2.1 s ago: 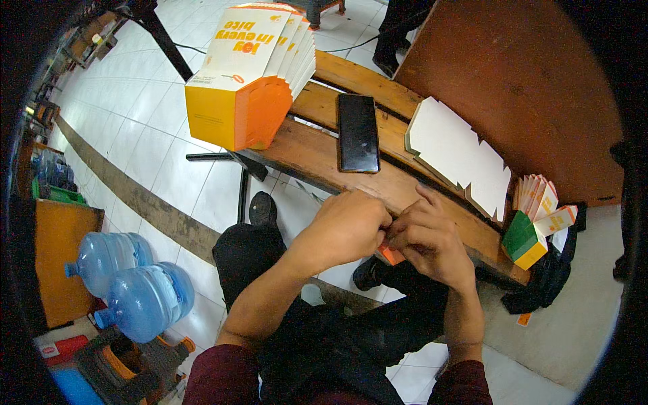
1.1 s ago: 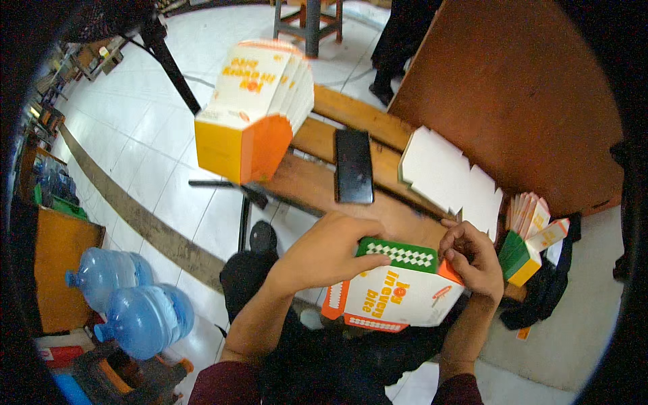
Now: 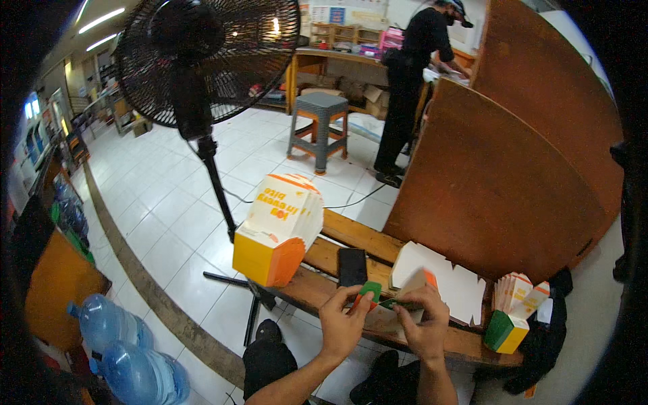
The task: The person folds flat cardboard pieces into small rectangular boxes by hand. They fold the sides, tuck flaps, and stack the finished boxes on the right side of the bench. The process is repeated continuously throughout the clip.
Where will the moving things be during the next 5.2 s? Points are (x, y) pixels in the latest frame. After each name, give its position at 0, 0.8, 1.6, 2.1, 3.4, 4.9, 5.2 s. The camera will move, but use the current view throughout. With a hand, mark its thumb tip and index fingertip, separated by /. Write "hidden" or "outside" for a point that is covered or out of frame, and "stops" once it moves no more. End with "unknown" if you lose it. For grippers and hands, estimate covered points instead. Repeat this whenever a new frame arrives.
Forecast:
printed cardboard food box: (390, 301) (407, 282) (399, 313) (360, 290) (372, 307) (384, 325) (368, 343)
left hand: (371, 297)/(367, 292) (377, 316)/(387, 299) (387, 330)/(393, 312) (375, 310)/(377, 300) (375, 311)/(375, 302) (359, 306)/(360, 290) (350, 289)/(361, 294)
right hand: (398, 307)/(401, 300) (392, 316)/(395, 317) (405, 316)/(406, 292) (374, 326)/(384, 303) (388, 318)/(393, 311) (394, 300)/(396, 289) (391, 299)/(380, 306)

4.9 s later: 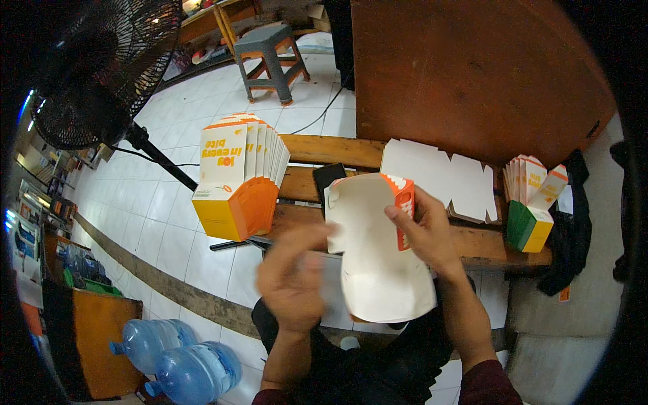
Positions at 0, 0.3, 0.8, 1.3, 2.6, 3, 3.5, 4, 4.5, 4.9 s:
printed cardboard food box: (377, 248) (364, 274) (360, 276) (376, 272) (385, 250) (533, 199) (534, 209) (529, 201) stops
left hand: (326, 237)/(327, 215) (322, 216)/(343, 217) (332, 217)/(343, 226) (361, 226)/(366, 233) (362, 228)/(369, 216) (335, 224)/(335, 194) (352, 226)/(353, 209) (386, 224)/(385, 211) (367, 226)/(364, 212) (358, 230)/(361, 219)
right hand: (379, 215)/(380, 200) (374, 215)/(367, 226) (377, 230)/(377, 232) (410, 206)/(402, 219) (420, 245)/(391, 230) (534, 263)/(529, 232) (523, 235)/(546, 222) (523, 220)/(539, 204) (523, 217)/(536, 201) (516, 220)/(535, 208)

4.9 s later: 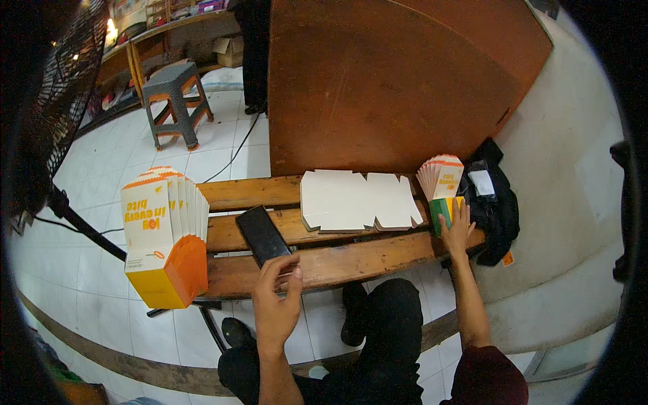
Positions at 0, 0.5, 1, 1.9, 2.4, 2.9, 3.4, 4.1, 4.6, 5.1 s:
printed cardboard food box: (360, 199) (360, 199) (363, 194) (347, 209) (348, 236) (345, 247) (346, 247) (359, 247) (378, 235) (348, 251)
left hand: (300, 270)/(299, 258) (304, 266)/(303, 257) (296, 277)/(296, 269) (299, 271)/(276, 245) (311, 268)/(308, 258) (309, 265)/(305, 249) (318, 270)/(318, 252) (335, 273)/(336, 255) (342, 273)/(334, 258) (351, 264)/(347, 249)
right hand: (440, 215)/(456, 200) (354, 225)/(351, 199) (346, 201)/(348, 201) (347, 224)/(345, 215) (336, 242)/(336, 233) (330, 264)/(326, 258) (335, 267)/(332, 263) (348, 258)/(349, 255) (388, 216)/(391, 196) (382, 238)/(383, 213)

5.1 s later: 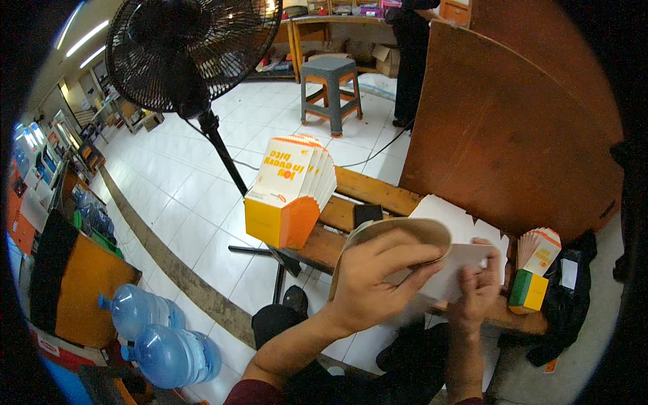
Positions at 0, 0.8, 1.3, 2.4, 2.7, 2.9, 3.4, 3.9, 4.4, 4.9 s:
printed cardboard food box: (430, 263) (390, 261) (400, 261) (379, 247) (373, 239) (385, 257) (398, 226) (365, 224) (367, 247) (381, 241)
left hand: (427, 265)/(430, 251) (392, 249)/(393, 236) (404, 256)/(407, 242) (400, 259)/(405, 239) (407, 274)/(414, 261) (431, 291)/(436, 278) (381, 238)/(387, 226) (396, 257)/(393, 243) (397, 270)/(393, 252) (404, 261)/(398, 247)
right hand: (461, 266)/(471, 248) (416, 254)/(418, 256) (418, 252)/(419, 256) (405, 262)/(403, 250) (426, 262)/(424, 241) (443, 259)/(441, 240) (465, 255)/(471, 228) (420, 270)/(426, 248) (436, 262)/(438, 261) (418, 256)/(420, 258)

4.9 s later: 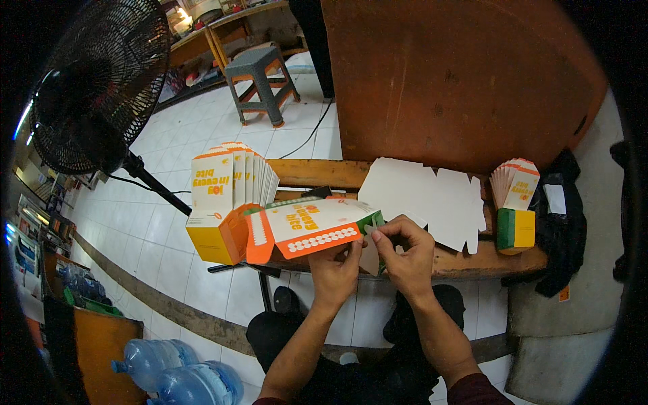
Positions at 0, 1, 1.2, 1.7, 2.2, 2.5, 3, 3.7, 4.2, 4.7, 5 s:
printed cardboard food box: (329, 229) (342, 206) (346, 202) (360, 275) (349, 301) (350, 308) (344, 310) (343, 313) (350, 310) (362, 252) (388, 193)
left hand: (362, 242)/(351, 227) (307, 240)/(309, 215) (306, 232)/(298, 210) (355, 260)/(356, 234) (352, 278)/(351, 268) (361, 283)/(363, 279) (359, 279)/(359, 258) (363, 280)/(358, 255) (364, 279)/(355, 250) (342, 260)/(321, 223) (371, 246)/(311, 208)
right hand: (373, 234)/(377, 235) (407, 211)/(406, 187) (393, 227)/(387, 213) (376, 263)/(375, 247) (378, 286)/(378, 277) (377, 285)/(375, 279) (373, 289)/(371, 285) (376, 285)/(372, 280) (373, 282)/(372, 275) (405, 240)/(398, 221) (404, 233)/(398, 220)

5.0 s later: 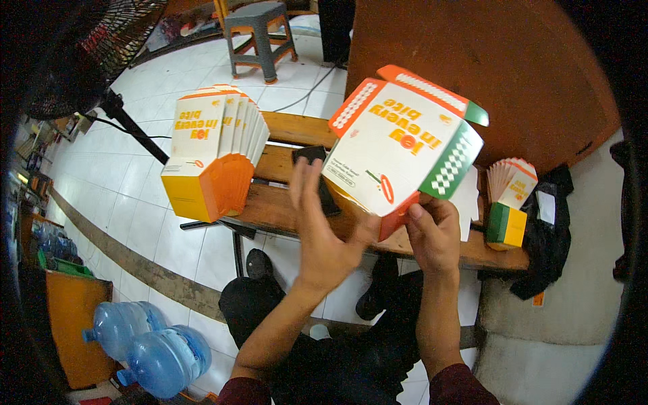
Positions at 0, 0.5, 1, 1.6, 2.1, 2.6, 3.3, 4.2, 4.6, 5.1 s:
printed cardboard food box: (397, 162) (410, 182) (325, 170) (386, 193) (346, 234) (377, 253) (398, 183) (368, 213) (359, 201) (348, 203)
left hand: (374, 216)/(312, 164) (383, 242)/(322, 167) (285, 200)/(322, 183) (299, 189)/(349, 178) (320, 191)/(315, 173) (358, 206)/(359, 200) (341, 192)/(318, 181) (382, 234)/(382, 219) (377, 223)/(379, 209) (371, 223)/(376, 205)
right hand: (409, 207)/(403, 192) (386, 254)/(382, 214) (444, 227)/(432, 190) (436, 193)/(441, 179) (386, 239)/(379, 200) (387, 209)/(390, 212) (423, 203)/(428, 198) (392, 246)/(405, 240) (387, 231)/(396, 227) (379, 225)/(390, 220)

